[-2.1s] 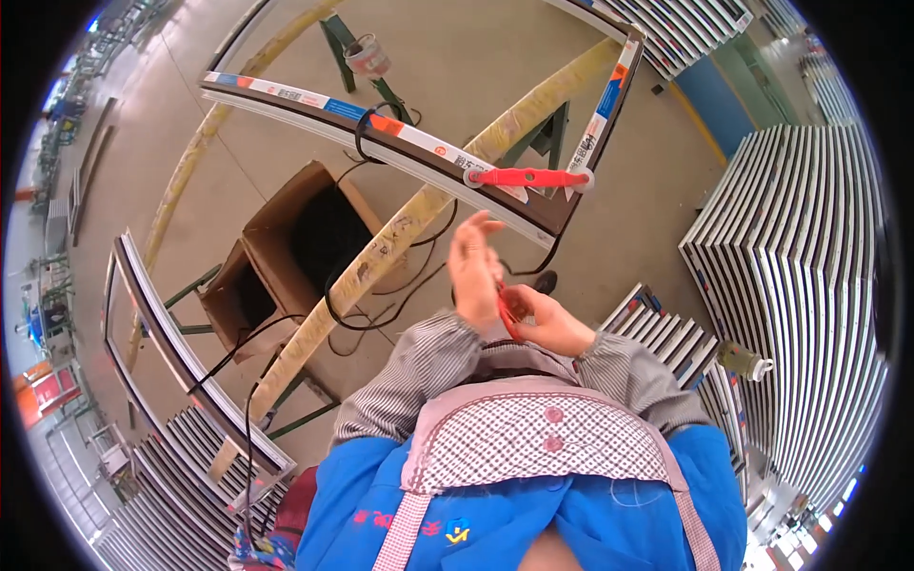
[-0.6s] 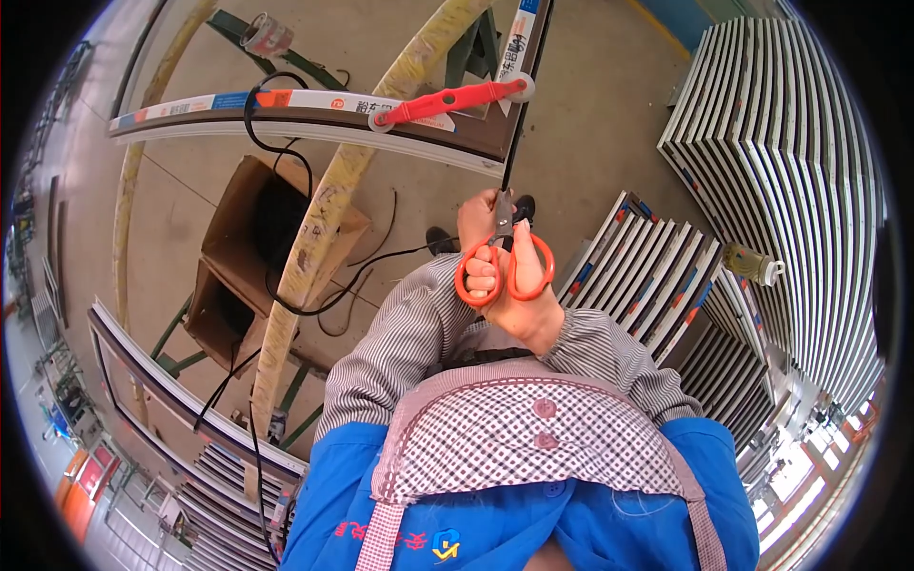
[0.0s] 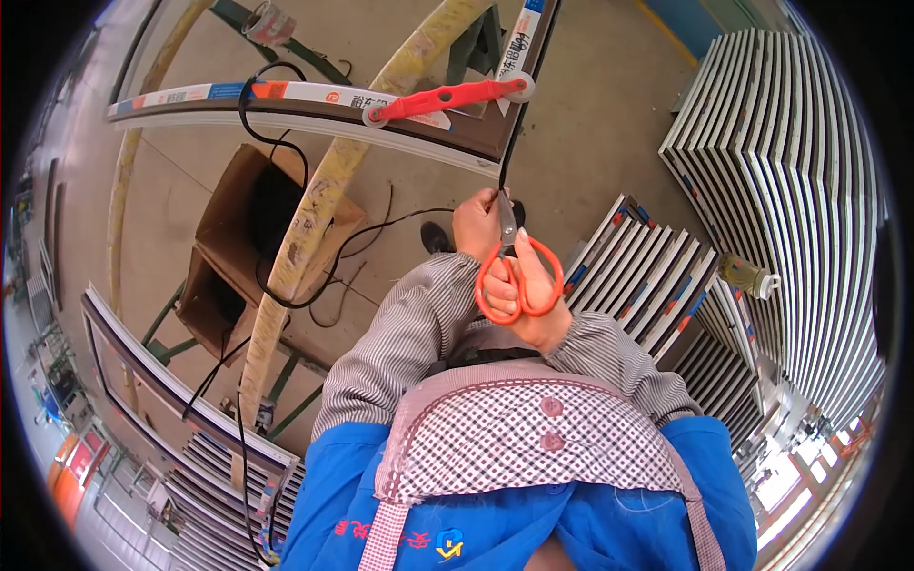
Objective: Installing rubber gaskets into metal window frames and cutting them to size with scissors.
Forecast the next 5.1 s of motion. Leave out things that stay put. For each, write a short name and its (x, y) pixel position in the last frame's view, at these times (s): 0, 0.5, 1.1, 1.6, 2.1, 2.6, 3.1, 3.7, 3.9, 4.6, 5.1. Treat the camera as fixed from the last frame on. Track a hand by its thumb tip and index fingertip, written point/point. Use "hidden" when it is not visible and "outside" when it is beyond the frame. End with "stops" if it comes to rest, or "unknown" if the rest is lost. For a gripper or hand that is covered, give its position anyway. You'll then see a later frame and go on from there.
red-handled scissors: (514, 266) (560, 257) (547, 251) (536, 248) (537, 240) (530, 258) (503, 242) (485, 188) (470, 193) (419, 194) (423, 190)
black rubber gasket strip: (286, 303) (313, 303) (325, 297) (327, 297) (329, 297) (320, 297) (320, 297) (325, 297) (318, 296) (307, 303) (306, 304)
left hand: (506, 191)/(505, 202) (506, 199)/(510, 191) (500, 195)/(497, 184) (498, 193)/(494, 182) (499, 192)/(494, 183) (477, 205)/(491, 198) (479, 181)/(479, 174) (495, 167)/(491, 180) (490, 188)/(482, 196) (455, 171)/(444, 159) (457, 167)/(443, 165)
right hand: (524, 233)/(510, 279) (551, 253)/(571, 284) (544, 230)/(552, 276) (531, 230)/(536, 270) (527, 238)/(542, 266) (525, 261)/(540, 248) (501, 154)/(507, 168) (512, 157)/(512, 172) (500, 167)/(500, 182) (485, 171)/(494, 180) (472, 169)/(478, 172)

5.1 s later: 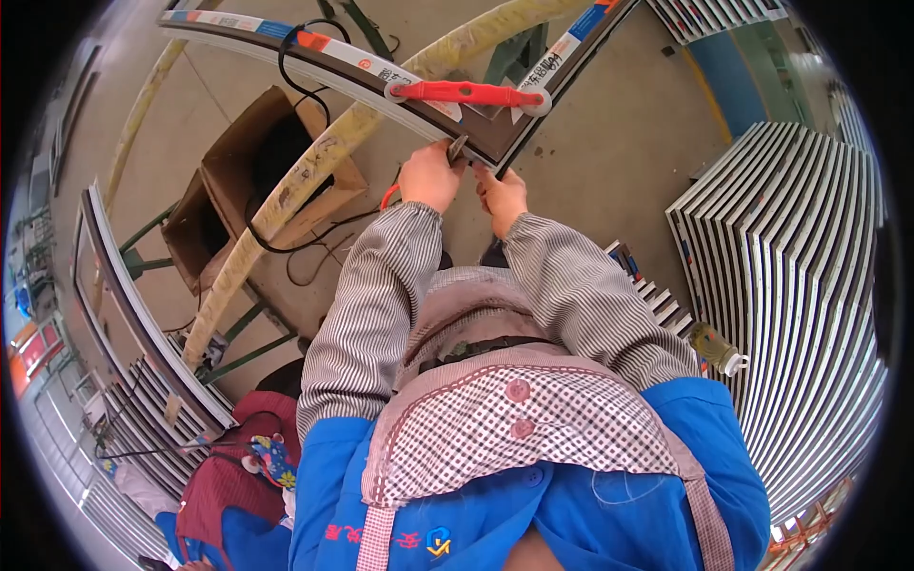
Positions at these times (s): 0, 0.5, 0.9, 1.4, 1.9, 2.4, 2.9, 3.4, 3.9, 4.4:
red-handled scissors: (423, 174) (478, 243) (474, 240) (413, 222) (359, 231) (378, 145) (341, 139) (142, 231) (99, 171) (153, 66)
red gasket roller tool: (467, 93) (467, 93) (467, 93) (467, 93) (474, 152) (425, 125) (349, 78) (338, 82) hidden (350, 87)
black rubber gasket strip: (283, 250) (287, 248) (285, 249) (321, 246) (353, 163) (376, 89) (348, 91) (224, 134) (195, 103) (290, 56)
left hand: (461, 162)/(449, 157) (488, 175)/(486, 183) (478, 173)/(473, 181) (353, 195)/(368, 186) (316, 177)/(311, 175) (342, 89)/(337, 89) (298, 85)/(300, 91) (92, 215)/(94, 202) (73, 124)/(81, 115) (128, 35)/(134, 34)
right hand: (475, 169)/(480, 173) (500, 170)/(491, 186) (520, 135)/(507, 155) (549, 122)/(547, 76) (549, 179)/(508, 145) (476, 141)/(449, 122) (375, 80)/(355, 75) (380, 89)/(352, 79) unknown

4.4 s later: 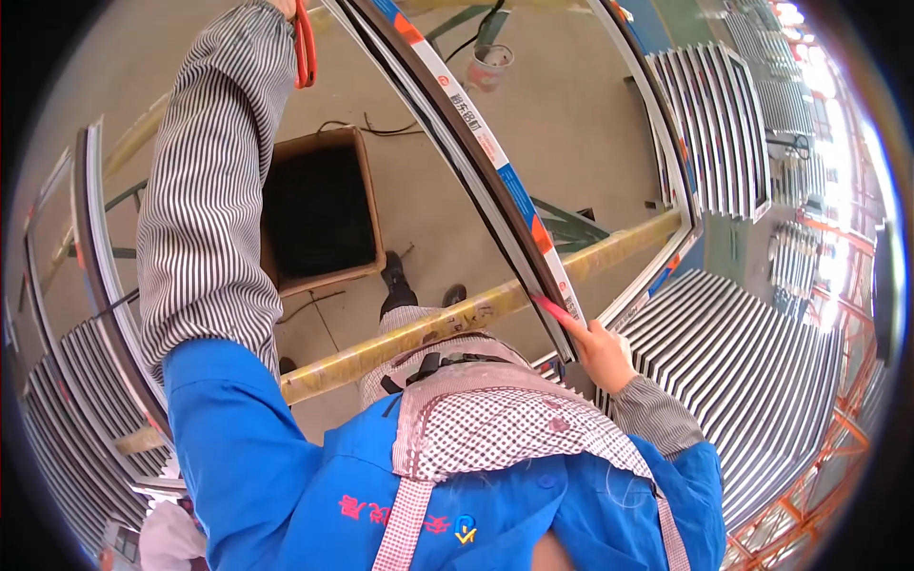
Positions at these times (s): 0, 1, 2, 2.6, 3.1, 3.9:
red-handled scissors: (304, 43) (317, 22) (284, 60) (439, 303) (497, 355) (548, 348)
red gasket roller tool: (560, 314) (374, 18) outside (583, 402) (564, 410) (573, 422)
metal window frame: (550, 128) (550, 128) (550, 128) (550, 128) (498, 129) (531, 110)
black rubber gasket strip: (428, 143) (415, 75) (378, 48) outside stops
left hand: outside outside (286, 27)/(290, 20) (474, 242)/(484, 241) (524, 306)/(513, 309) (602, 332)/(600, 317)
right hand: (578, 338)/(564, 314) (395, 19)/(371, 13) outside (591, 411)/(586, 400) (569, 424)/(569, 413) (574, 433)/(574, 425)

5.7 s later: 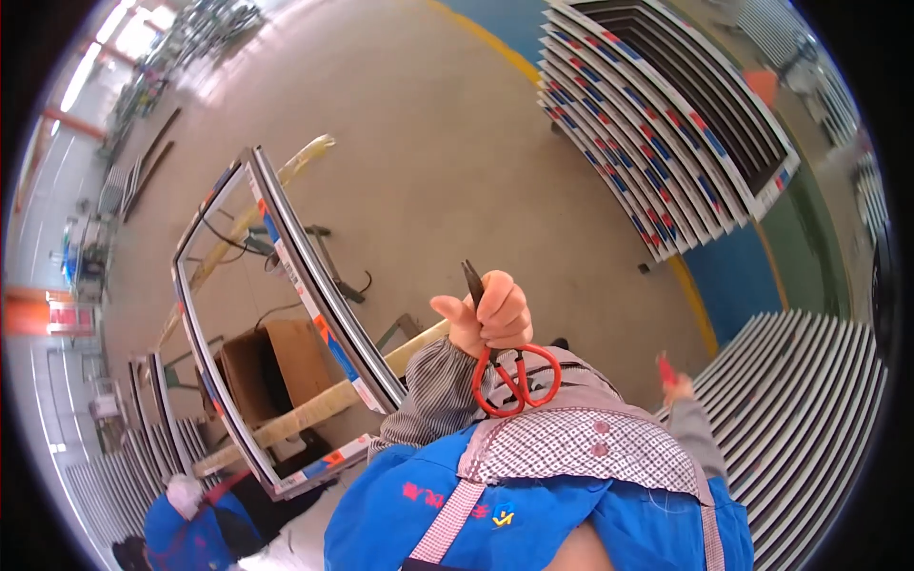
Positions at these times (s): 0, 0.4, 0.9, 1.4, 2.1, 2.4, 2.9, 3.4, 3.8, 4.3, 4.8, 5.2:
red-handled scissors: (506, 357) (506, 159) (444, 26) (381, 6) (253, 129) (230, 177) (226, 213) (222, 232) (230, 173) (244, 202) (281, 100) (282, 106)
red gasket roller tool: (667, 373) (597, 149) (597, 154) (437, 29) (359, 67) (338, 80) (202, 167) (189, 212) (177, 263) (175, 281) stops
metal window frame: (271, 314) (271, 314) (271, 314) (271, 314) (271, 314) (257, 297) (259, 295) (231, 276) (188, 250) (151, 256) stops
black rubber gasket strip: (228, 240) (228, 240) (228, 240) (228, 240) (228, 240) (228, 240) (228, 240) (228, 240) (228, 240) (247, 222) (279, 119) (298, 102)
left hand: (430, 298)/(481, 318) (414, 154)/(464, 149) (396, 28)/(416, 33) (346, 10)/(347, 17) (221, 139)/(222, 144) (214, 175)/(208, 191) (206, 222)/(206, 234) (205, 238)/(206, 249) (217, 209)/(222, 214) (239, 212)/(248, 205) (282, 69)/(289, 68) (297, 74)/(305, 75)
right hand: (666, 384)/(668, 379) (610, 165)/(609, 145) (606, 164)/(606, 160) (450, 29)/(444, 27) (401, 58)/(407, 58) (349, 73)/(354, 71) (206, 158)/(204, 164) (190, 202)/(190, 209) (174, 251)/(177, 262) (172, 271)/(175, 281) stops

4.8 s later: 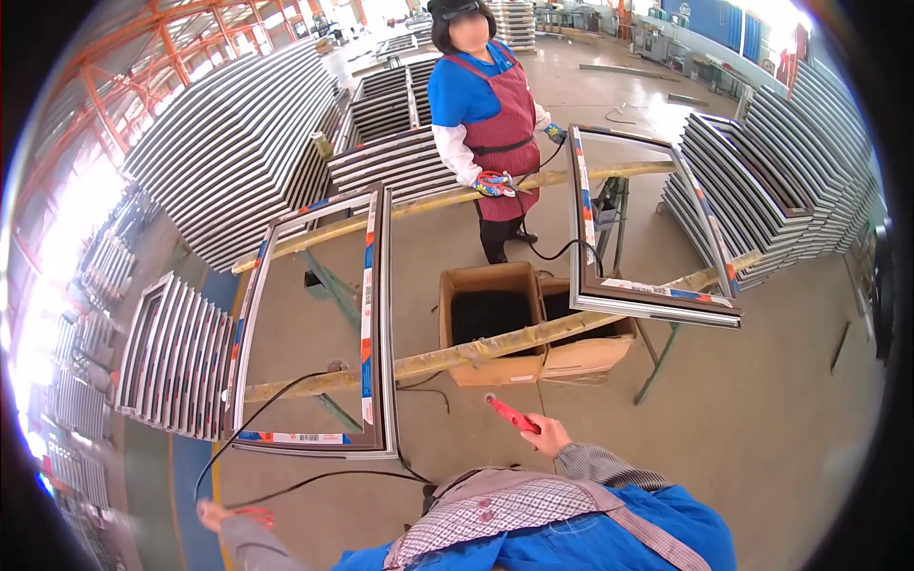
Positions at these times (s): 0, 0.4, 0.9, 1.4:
red-handled scissors: (249, 515) outside (321, 553) (321, 550)
red gasket roller tool: (513, 415) (492, 407) (508, 411) (508, 411)
black rubber gasket strip: (250, 485) (264, 528) (263, 523) (262, 521)
left hand: (203, 502)/(203, 500) (241, 545)/(247, 549) (266, 533)/(271, 542) (272, 533)/(273, 540)

